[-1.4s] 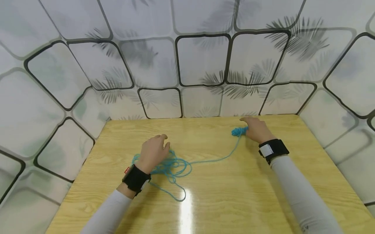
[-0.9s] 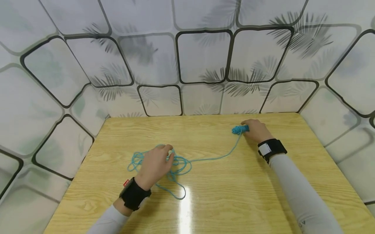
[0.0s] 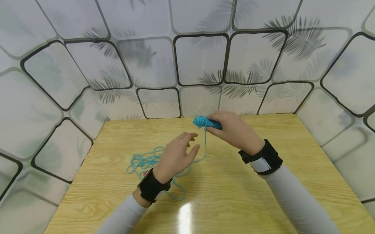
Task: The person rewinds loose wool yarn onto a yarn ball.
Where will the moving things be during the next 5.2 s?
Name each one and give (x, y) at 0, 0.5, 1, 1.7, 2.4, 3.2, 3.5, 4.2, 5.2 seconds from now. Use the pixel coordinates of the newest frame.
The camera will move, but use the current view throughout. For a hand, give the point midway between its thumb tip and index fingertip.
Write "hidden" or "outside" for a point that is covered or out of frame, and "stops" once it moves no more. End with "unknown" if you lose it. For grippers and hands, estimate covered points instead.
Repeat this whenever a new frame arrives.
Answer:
blue yarn ball: (207, 123) (207, 133) (211, 131) (205, 158) (204, 155) (209, 137) (207, 133) (199, 161) (205, 162)
loose blue yarn: (150, 162) (152, 164) (152, 163) (149, 161) (162, 166) (150, 161) (151, 161) (150, 161) (148, 162)
left hand: (198, 141) (207, 154) (206, 156) (197, 145) (189, 137) (203, 155) (206, 159) (200, 153) (193, 147)
right hand: (206, 127) (204, 136) (206, 131) (198, 159) (203, 158) (207, 138) (205, 134) (199, 164) (203, 165)

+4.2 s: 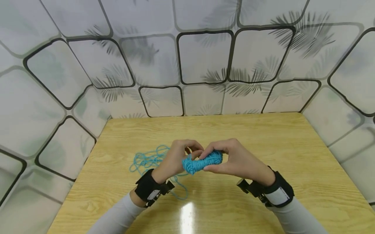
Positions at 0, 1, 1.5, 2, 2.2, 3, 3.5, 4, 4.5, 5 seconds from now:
blue yarn ball: (203, 162) (208, 162) (211, 142) (210, 132) (206, 135) (198, 173) (204, 168) (208, 156) (210, 141) (212, 134)
left hand: (204, 153) (196, 147) (202, 156) (206, 159) (207, 160) (200, 152) (197, 148) (198, 151) (203, 157) (208, 160)
right hand: (203, 165) (206, 165) (209, 144) (209, 133) (206, 138) (197, 175) (201, 171) (206, 159) (209, 144) (212, 135)

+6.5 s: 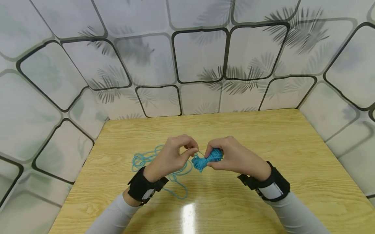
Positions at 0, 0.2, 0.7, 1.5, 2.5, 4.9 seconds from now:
blue yarn ball: (207, 159) (208, 157) (210, 143) (209, 134) (200, 164) (203, 149)
left hand: (198, 151) (200, 152) (202, 156) (207, 163) (197, 150) (203, 163)
right hand: (207, 162) (208, 159) (209, 145) (209, 134) (203, 163) (206, 152)

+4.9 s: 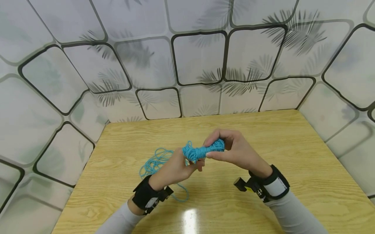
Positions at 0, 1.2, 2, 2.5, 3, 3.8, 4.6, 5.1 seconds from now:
blue yarn ball: (203, 150) (209, 163) (209, 143) (209, 136) (203, 151) (205, 172) (211, 153) (212, 142)
right hand: (207, 153) (206, 167) (208, 146) (210, 138) (207, 152) (204, 174) (207, 157) (210, 144)

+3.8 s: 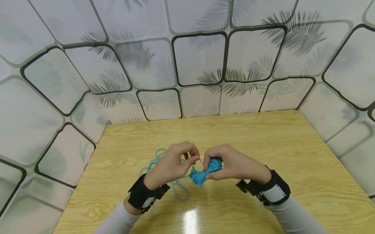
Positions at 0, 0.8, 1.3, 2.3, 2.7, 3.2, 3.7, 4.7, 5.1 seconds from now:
blue yarn ball: (206, 172) (211, 153) (212, 142) (201, 161) (201, 172) (207, 165) (209, 151) (207, 142) (201, 163)
left hand: (199, 160) (203, 166) (206, 171) (207, 167) (203, 160) (201, 161) (203, 165) stops
right hand: (205, 174) (208, 157) (211, 144) (205, 160) (203, 174) (204, 168) (206, 154) (209, 144) (205, 163)

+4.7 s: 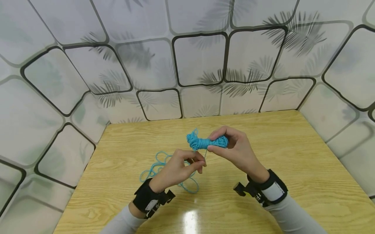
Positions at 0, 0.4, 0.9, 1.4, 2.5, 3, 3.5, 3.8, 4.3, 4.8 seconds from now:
blue yarn ball: (207, 142) (202, 164) (206, 176) (210, 168) (215, 139) (208, 142) (202, 167) (208, 179) (214, 171) (215, 155)
right hand: (210, 145) (205, 164) (206, 176) (208, 171) (214, 141) (210, 143) (206, 166) (209, 177) (212, 173) (214, 158)

